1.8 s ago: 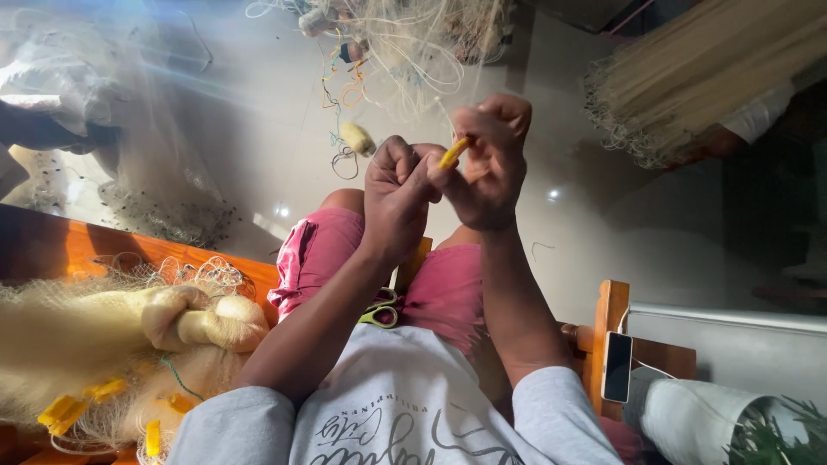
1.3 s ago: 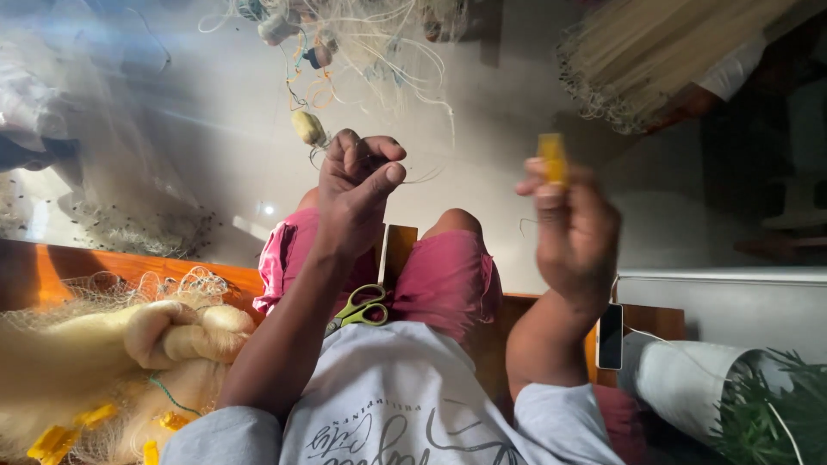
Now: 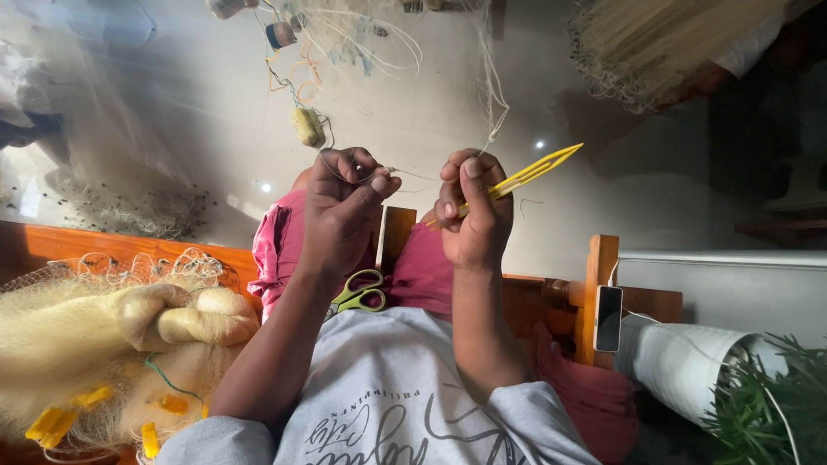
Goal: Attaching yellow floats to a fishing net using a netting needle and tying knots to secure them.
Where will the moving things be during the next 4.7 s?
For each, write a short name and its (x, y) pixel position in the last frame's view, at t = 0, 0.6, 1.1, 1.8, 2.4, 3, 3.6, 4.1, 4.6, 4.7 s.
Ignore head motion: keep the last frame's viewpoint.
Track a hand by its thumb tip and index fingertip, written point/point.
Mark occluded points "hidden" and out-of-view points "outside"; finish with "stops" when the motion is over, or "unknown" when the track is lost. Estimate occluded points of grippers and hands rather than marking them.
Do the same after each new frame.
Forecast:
yellow netting needle: (507, 185) (493, 166) (591, 235) (463, 145) (452, 138) (434, 184) (421, 177) (430, 137) (426, 140) (422, 140)
pale yellow oval float: (308, 127) (306, 118) (285, 122) (286, 136) (274, 122) (271, 112) (276, 121) (276, 129) stops
thin knotted fishing net line: (392, 171) (394, 185) (381, 179) (379, 191) (368, 187) (369, 172) (367, 178) (360, 187) (358, 195) (358, 195)
left hand: (382, 180)/(351, 178) (395, 188)/(355, 175) (392, 194)/(342, 175) (388, 201)/(345, 189) (373, 192)/(327, 180) (370, 181)/(325, 172) (370, 183)/(326, 176) (369, 192)/(328, 185) (362, 203)/(325, 192) (363, 203)/(323, 191)
right hand: (470, 162)/(457, 161) (447, 158)/(433, 160) (579, 291)/(573, 154) (420, 155)/(443, 140) (415, 150)/(436, 134) (377, 169)/(375, 167) (376, 170)/(367, 160) (396, 172)/(389, 104) (384, 174)/(414, 149) (385, 172)/(413, 149)

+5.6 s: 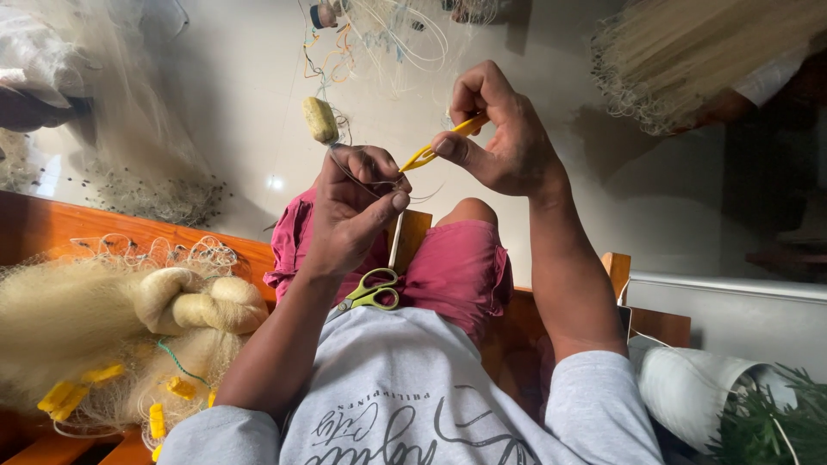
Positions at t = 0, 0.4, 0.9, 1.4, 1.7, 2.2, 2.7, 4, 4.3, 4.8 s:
yellow netting needle: (460, 133) (458, 133) (459, 148) (483, 132) (472, 136) (450, 185) (443, 171) (454, 195) (460, 203) (474, 193)
pale yellow oval float: (320, 119) (318, 122) (313, 121) (313, 127) (310, 128) (314, 135) (314, 125) (301, 116) (305, 121) (325, 124)
left hand: (402, 198)/(364, 182) (401, 203)/(363, 186) (385, 192)/(358, 182) (391, 196)/(358, 188) (385, 194)/(358, 188) (386, 193)/(361, 194) (387, 185)/(358, 188) (383, 174)/(350, 172) (386, 181)/(356, 178) (384, 193)/(363, 184)
right hand: (435, 139)/(461, 112) (431, 141)/(457, 115) (424, 173)/(461, 132) (447, 145)/(487, 119) (451, 157)/(458, 132) (406, 174)/(398, 166) (402, 171)/(398, 169) (410, 171)/(406, 170) (418, 175)/(413, 172) (443, 183)/(456, 145)

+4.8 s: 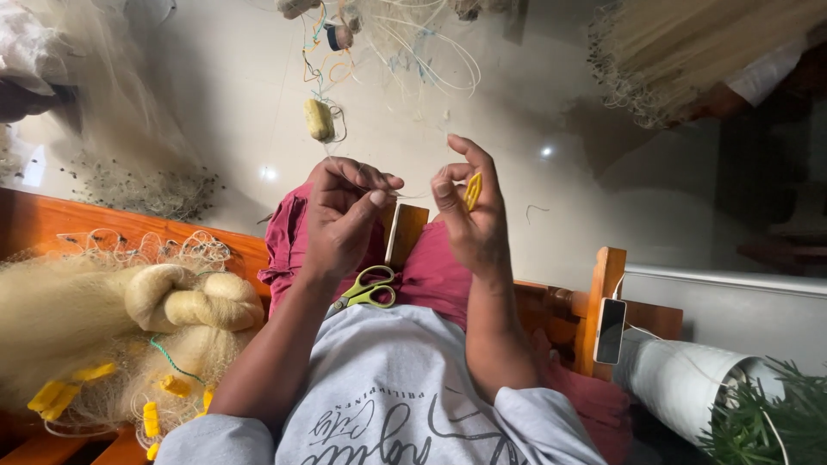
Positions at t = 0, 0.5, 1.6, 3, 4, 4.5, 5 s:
yellow netting needle: (473, 191) (474, 188) (470, 206) (461, 220) (482, 213) (439, 175) (433, 149)
pale yellow oval float: (319, 119) (317, 114) (324, 141) (337, 135) (340, 153) (339, 152) (325, 127)
thin knotted fishing net line: (397, 195) (399, 196) (407, 211) (396, 206) (411, 209) (400, 212) (407, 184)
left hand: (381, 191)/(359, 182) (379, 195)/(357, 179) (395, 211)/(376, 199) (378, 199)/(366, 193) (392, 209)/(376, 203) (384, 206)/(368, 202) (391, 190)/(361, 188)
right hand: (441, 181)/(455, 142) (423, 175)/(415, 175) (425, 194)/(417, 193) (404, 215)/(411, 207) (454, 197)/(446, 170) (408, 201)/(403, 202) (413, 166)/(406, 170)

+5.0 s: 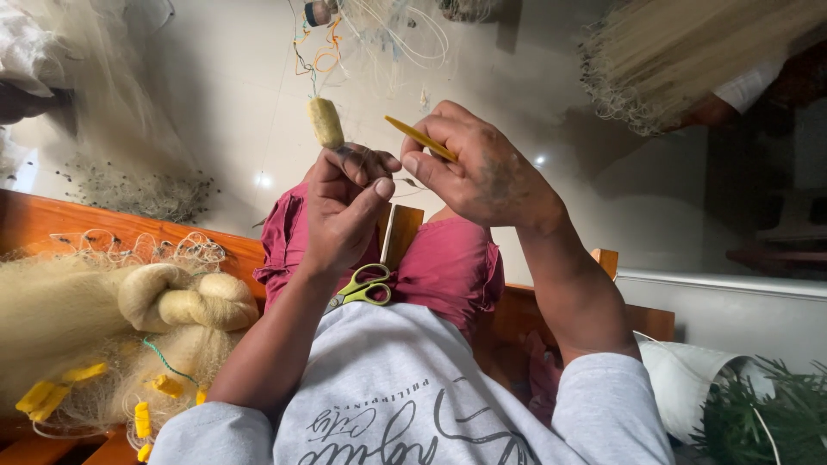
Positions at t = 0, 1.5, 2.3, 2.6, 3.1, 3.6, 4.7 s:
yellow netting needle: (429, 143) (427, 153) (439, 128) (427, 139) (433, 145) (436, 157) (444, 185)
pale yellow oval float: (324, 123) (306, 128) (306, 118) (311, 117) (311, 112) (325, 116) (308, 120)
thin knotted fishing net line: (403, 178) (396, 182) (391, 175) (385, 163) (386, 166) (392, 176) (394, 173)
left hand: (388, 185)/(359, 182) (379, 175)/(344, 184) (376, 158)/(343, 173) (378, 163)/(346, 174) (365, 161)/(340, 168) (374, 165)/(357, 163) (379, 171)/(343, 172)
right hand: (409, 160)/(403, 164) (403, 162)/(387, 149) (398, 138)/(387, 135) (379, 167)/(373, 159) (391, 173)/(385, 160) (399, 179)/(397, 169) (398, 177)/(397, 156)

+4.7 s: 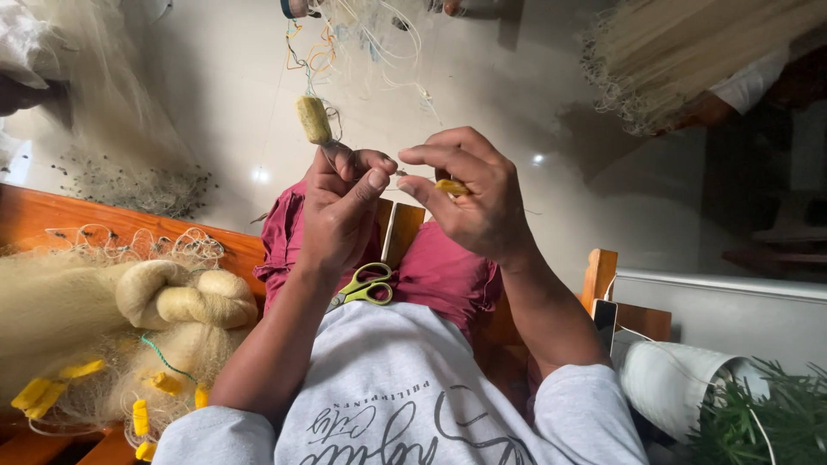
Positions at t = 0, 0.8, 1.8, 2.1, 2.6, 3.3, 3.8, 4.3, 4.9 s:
yellow netting needle: (451, 187) (442, 160) (424, 152) (434, 137) (435, 156) (448, 143) (506, 147) (465, 242) (378, 200)
pale yellow oval float: (313, 119) (329, 106) (322, 78) (355, 83) (376, 99) (349, 104) (336, 100) (329, 94) (342, 112)
thin knotted fishing net line: (399, 173) (403, 159) (395, 156) (396, 160) (398, 154) (414, 164) (405, 136) (409, 179) (406, 188)
left hand: (384, 171)/(348, 172) (405, 169)/(384, 140) (413, 164)/(390, 140) (406, 173)/(397, 140) (391, 152)/(396, 144) (386, 156)/(373, 150) (358, 156)/(352, 152) (369, 149)/(369, 135) (363, 155)/(371, 159)
right hand: (404, 178)/(403, 157) (412, 143)/(404, 154) (406, 135)/(397, 147) (419, 121)/(408, 128) (405, 146)/(397, 154) (421, 130)/(416, 145) (453, 132)/(456, 122) (488, 261)/(427, 236) (399, 258)/(430, 233)

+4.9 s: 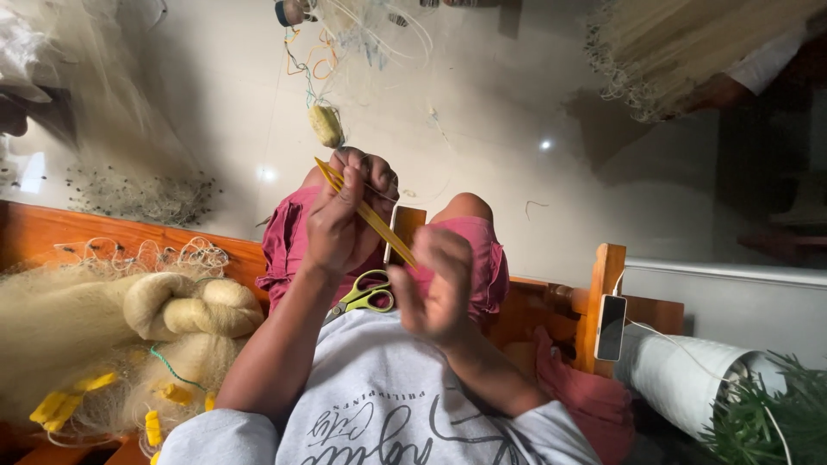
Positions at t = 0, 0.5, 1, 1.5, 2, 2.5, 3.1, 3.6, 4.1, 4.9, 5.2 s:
yellow netting needle: (368, 213) (362, 221) (362, 225) (365, 224) (365, 229) (370, 232) (372, 231) (341, 205) (341, 202) (393, 216) (448, 148)
green-handled scissors: (357, 297) (357, 300) (401, 276) (531, 194) (488, 178) (491, 181) (493, 181) (440, 273) (359, 303) (352, 317) (352, 317)
pale yellow oval float: (326, 125) (323, 126) (319, 122) (329, 119) (331, 121) (339, 128) (343, 128) (281, 104) (277, 102) (273, 118) (290, 122)
thin knotted fishing net line: (397, 200) (397, 200) (393, 213) (401, 222) (404, 231) (407, 233) (409, 232) (382, 189) (380, 174) (369, 195) (376, 195)
left hand: (350, 169)/(359, 172) (334, 172)/(346, 173) (331, 165)/(342, 174) (350, 173)/(358, 178) (356, 184)/(362, 189) (363, 186)/(369, 192) (366, 184)/(372, 191) (319, 154)/(331, 154) (311, 150)/(322, 148) (291, 174)/(315, 176) (313, 176)/(323, 185)
right hand: (392, 272)/(422, 247) (376, 287)/(369, 272) (424, 289)/(417, 264) (549, 190)/(560, 149) (531, 169)/(505, 137) (536, 169)/(508, 146) (536, 167)/(506, 150) (467, 278)/(441, 254) (390, 296)/(390, 295) (429, 238)/(417, 213) (452, 150)/(434, 136)

